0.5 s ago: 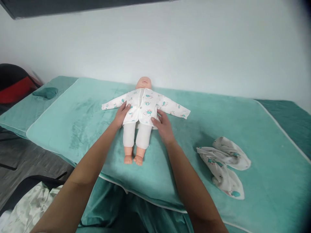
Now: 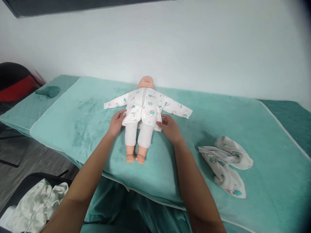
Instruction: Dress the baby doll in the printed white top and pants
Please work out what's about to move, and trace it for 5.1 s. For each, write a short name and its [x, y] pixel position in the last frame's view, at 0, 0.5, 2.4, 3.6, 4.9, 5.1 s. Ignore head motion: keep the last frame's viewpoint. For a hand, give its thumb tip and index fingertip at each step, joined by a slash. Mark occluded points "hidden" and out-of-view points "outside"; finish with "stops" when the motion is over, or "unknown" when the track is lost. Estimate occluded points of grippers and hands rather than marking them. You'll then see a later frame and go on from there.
printed white baby pants: [225, 163] [225, 163] [195, 147] [168, 148] [72, 178] [79, 171]
left hand: [125, 113]/[126, 111] [120, 114]/[120, 111] [135, 164]/[134, 147] [134, 157]/[137, 146] [83, 140]/[84, 138] [81, 136]/[97, 133]
right hand: [157, 122]/[159, 117] [158, 121]/[161, 116] [186, 157]/[189, 147] [183, 140]/[187, 139] [55, 163]/[91, 159] [82, 174]/[100, 170]

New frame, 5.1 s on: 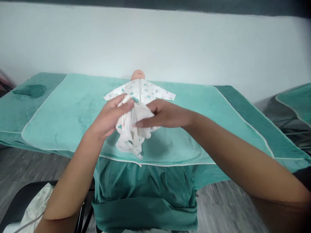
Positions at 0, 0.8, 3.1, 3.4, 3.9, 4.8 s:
printed white baby pants: [133, 126] [140, 144] [142, 126] [142, 124] [141, 125] [137, 126]
left hand: [133, 100]/[133, 104] [129, 147]/[137, 133] [143, 111]/[147, 106] [141, 111]/[145, 106] [142, 115]/[142, 111] [139, 105]/[140, 110]
right hand: [139, 125]/[145, 126] [146, 103]/[137, 110] [157, 113]/[153, 113] [158, 111]/[157, 111] [153, 114]/[152, 109] [146, 108]/[148, 109]

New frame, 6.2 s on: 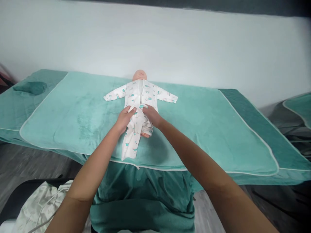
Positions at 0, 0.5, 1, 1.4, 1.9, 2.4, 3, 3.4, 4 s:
printed white baby pants: [136, 127] [138, 128] [138, 127] [141, 125] [139, 128] [138, 139] [135, 135] [136, 131] [139, 127]
left hand: [138, 108]/[136, 111] [139, 114]/[139, 115] [137, 113]/[137, 113] [137, 113]/[137, 110] [136, 123]/[135, 118] [135, 139]/[133, 134] [132, 133]/[132, 129] [132, 129]/[131, 125] [128, 110]/[128, 113]
right hand: [138, 108]/[140, 112] [139, 113]/[138, 113] [137, 117]/[135, 117] [137, 117]/[137, 118] [137, 122]/[136, 121] [138, 128]/[138, 126] [137, 125]/[138, 126] [137, 124]/[137, 124] [136, 123]/[135, 119]

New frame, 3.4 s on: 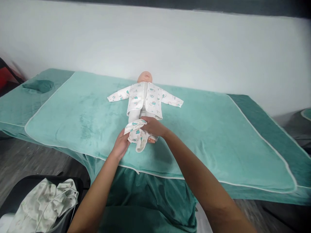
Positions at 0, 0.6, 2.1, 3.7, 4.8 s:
printed white baby pants: [138, 134] [141, 130] [141, 125] [141, 127] [143, 131]
left hand: [134, 131]/[133, 127] [130, 112]/[130, 115] [130, 118]/[129, 119] unknown
right hand: [139, 126]/[139, 126] [139, 126]/[137, 121] [139, 123]/[138, 118] [156, 104]/[157, 106] [154, 123]/[158, 125]

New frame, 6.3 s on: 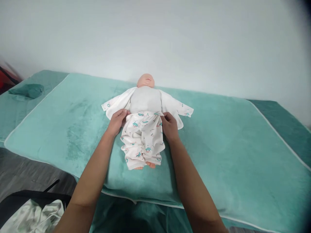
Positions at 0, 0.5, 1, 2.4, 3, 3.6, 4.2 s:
printed white baby pants: [143, 139] [143, 140] [143, 139] [145, 136] [149, 133] stops
left hand: [129, 112]/[130, 115] [134, 125]/[130, 123] [132, 115]/[127, 119] [133, 114]/[128, 115] [136, 105]/[136, 108] [134, 112]/[134, 109] [135, 109]/[140, 106]
right hand: [159, 116]/[161, 119] [159, 116]/[159, 118] [159, 118]/[163, 125] [163, 115]/[161, 114] [165, 108]/[167, 115] [158, 116]/[156, 114] [159, 114]/[163, 116]

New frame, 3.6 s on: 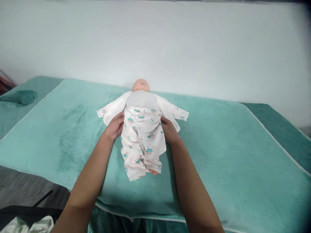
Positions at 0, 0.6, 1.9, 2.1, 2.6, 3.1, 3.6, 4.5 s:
printed white baby pants: [143, 140] [143, 141] [142, 140] [141, 141] [142, 137] [142, 136] [142, 134] [143, 132]
left hand: [129, 118]/[129, 115] [130, 116]/[135, 112] [127, 107]/[127, 108] [130, 109]/[129, 111] [130, 97]/[129, 100] [133, 97]/[129, 99] [131, 97]/[131, 97] [132, 115]/[131, 113]
right hand: [153, 122]/[152, 120] [155, 120]/[159, 122] [158, 113]/[158, 113] [154, 114]/[157, 112] [152, 99]/[157, 101] [150, 99]/[154, 104] [153, 99]/[155, 100] [153, 115]/[154, 114]

